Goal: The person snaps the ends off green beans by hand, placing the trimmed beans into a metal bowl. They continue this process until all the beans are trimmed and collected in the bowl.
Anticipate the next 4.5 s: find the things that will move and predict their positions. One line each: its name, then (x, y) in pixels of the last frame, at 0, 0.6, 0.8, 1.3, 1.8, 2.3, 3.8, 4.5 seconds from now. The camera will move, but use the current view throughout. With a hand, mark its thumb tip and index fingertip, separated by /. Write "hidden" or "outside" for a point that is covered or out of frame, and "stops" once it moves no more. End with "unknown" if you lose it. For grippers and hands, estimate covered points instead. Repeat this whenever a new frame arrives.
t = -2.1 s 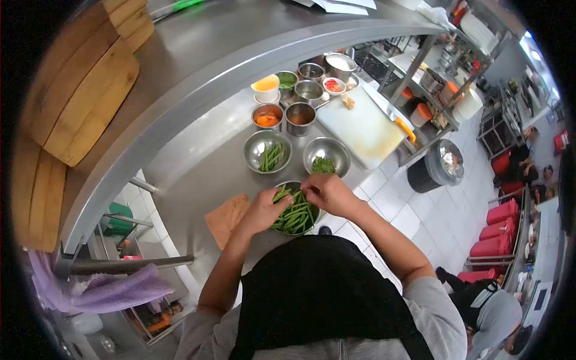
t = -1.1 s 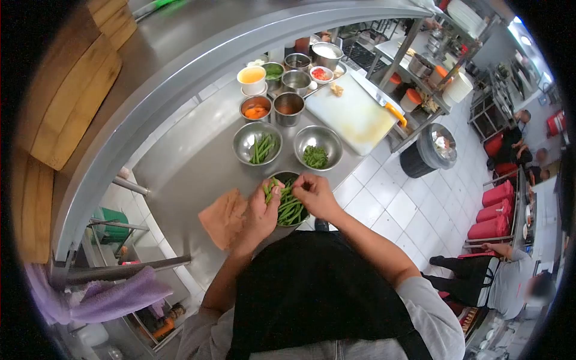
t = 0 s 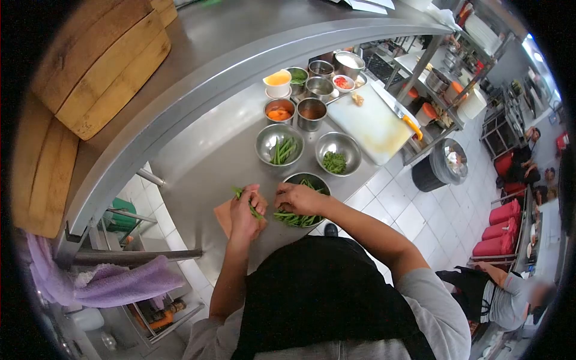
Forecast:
bunch of green beans: (248, 202) (288, 187) (298, 189) (280, 190) (270, 181) (251, 194) (300, 193) (294, 199)
left hand: (249, 187)/(257, 187) (297, 185)/(298, 180) (307, 191)/(303, 191) (292, 191)/(291, 198) (280, 174)/(283, 180) (247, 178)/(256, 181) (312, 198)/(308, 199) (303, 205)/(299, 208)
right hand: (285, 208)/(278, 205) (310, 185)/(308, 175) (320, 188)/(316, 180) (337, 159)/(336, 157) (304, 201)/(298, 203) (345, 150)/(345, 145) (319, 198)/(318, 192) (321, 190)/(314, 186)

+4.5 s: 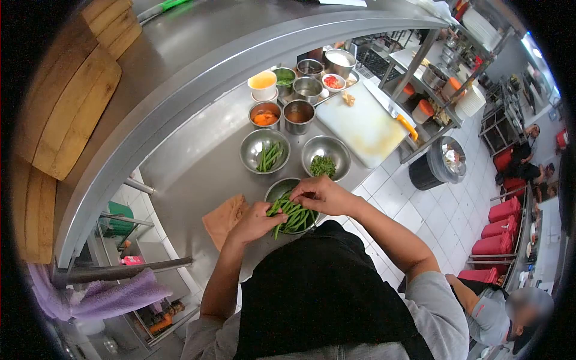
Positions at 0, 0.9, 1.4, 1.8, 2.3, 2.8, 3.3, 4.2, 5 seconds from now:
bunch of green beans: (277, 210) (257, 196) (264, 205) (262, 201) (251, 178) (268, 155) hidden hidden hidden
left hand: (286, 217)/(282, 220) (266, 191)/(271, 197) (275, 199)/(281, 201) (270, 195)/(275, 196) (260, 173)/(266, 175) (261, 148)/(256, 145) (267, 221)/(265, 217) (286, 199)/(287, 195) (258, 174)/(256, 174)
right hand: (302, 203)/(295, 199) (300, 199)/(292, 200) (302, 188)/(298, 193) (294, 214)/(285, 219) (319, 173)/(314, 177) (327, 176)/(328, 162) (321, 217)/(318, 211) (296, 193)/(289, 181) (284, 220)/(277, 225)

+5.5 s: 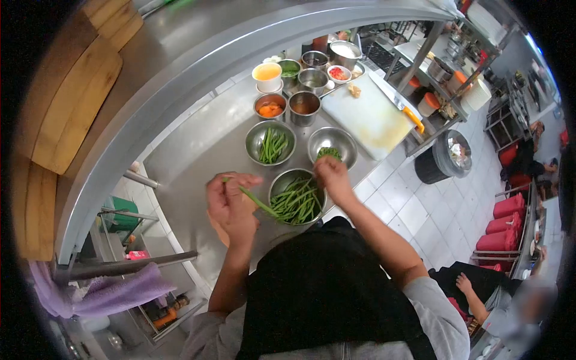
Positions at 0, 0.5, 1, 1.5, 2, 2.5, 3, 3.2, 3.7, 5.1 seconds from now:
bunch of green beans: (254, 199) (284, 237) (239, 244) (273, 230) (286, 223) (282, 213) (274, 195) (271, 196) (237, 209) (276, 212)
left hand: (239, 179)/(238, 172) (279, 240)/(276, 233) (247, 250)/(246, 247) (280, 235)/(279, 230) (288, 227)/(287, 222) (290, 211)/(289, 211) (276, 188)/(279, 196) (282, 195)/(283, 202) (239, 196)/(241, 193) (291, 217)/(286, 218)
right hand: (316, 167)/(315, 170) (292, 215)/(286, 208) (285, 221)/(274, 212) (294, 223)/(287, 217) (303, 214)/(298, 208) (306, 189)/(304, 187) (295, 209)/(288, 210) (305, 191)/(302, 191) (287, 212)/(282, 201) (304, 201)/(295, 193)

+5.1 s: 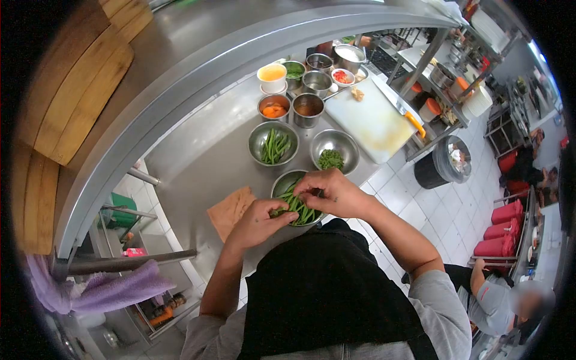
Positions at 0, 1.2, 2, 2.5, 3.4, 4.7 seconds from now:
bunch of green beans: (279, 212) (280, 215) (248, 186) (257, 186) (257, 190) (239, 212)
left hand: (294, 217)/(289, 218) (288, 220)/(279, 218) (246, 172)/(254, 179) (252, 172)/(261, 176) (259, 183)/(264, 183) (234, 193)/(240, 198)
right hand: (308, 202)/(299, 193) (306, 214)/(307, 206) (329, 165)/(325, 152) (290, 203)/(280, 199) (295, 203)/(289, 204) (280, 217)/(273, 207)

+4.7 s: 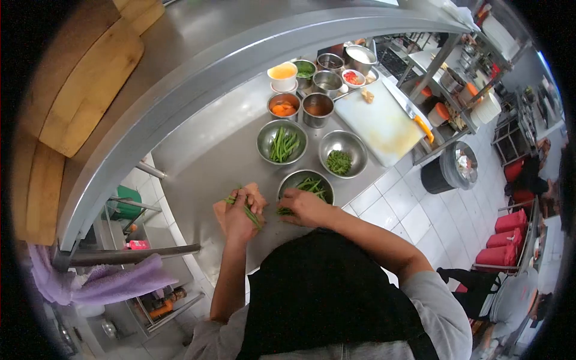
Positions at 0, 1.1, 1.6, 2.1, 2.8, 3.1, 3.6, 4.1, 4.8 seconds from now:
bunch of green beans: (246, 210) (292, 187) (292, 193) (287, 186) (271, 182) (261, 183) (273, 196) (241, 199) (273, 189)
left hand: (241, 190)/(247, 195) (303, 193)/(296, 191) (302, 203)/(298, 197) (299, 192)/(293, 195) (285, 178)/(285, 185) (277, 175)/(277, 184) (285, 186)/(284, 187) (239, 183)/(248, 186) (286, 186)/(291, 181)
right hand: (286, 216)/(279, 206) (319, 185)/(313, 178) (308, 191)/(305, 185) (312, 173)/(311, 171) (301, 210)/(295, 209) (315, 187)/(308, 190) (304, 189)/(300, 197) (342, 165)/(335, 155) (306, 188)/(299, 180)

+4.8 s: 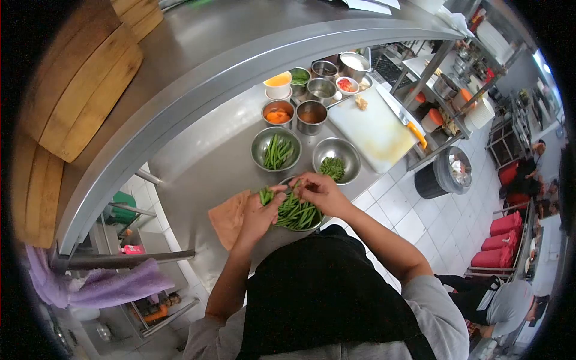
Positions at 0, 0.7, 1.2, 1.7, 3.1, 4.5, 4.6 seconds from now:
bunch of green beans: (267, 196) (286, 207) (259, 196) (244, 199) (270, 194) (265, 193) (282, 194)
left hand: (280, 193)/(284, 188) (290, 211)/(283, 212) (269, 195)/(266, 203) (250, 193)/(253, 196) (284, 198)/(281, 203) (278, 193)/(280, 189) (289, 195)/(288, 188)
right hand: (299, 195)/(292, 187) (307, 208)/(309, 202) (292, 214)/(282, 217) (301, 187)/(296, 192) (309, 180)/(304, 179) (303, 183)/(303, 180) (303, 190)/(304, 186)

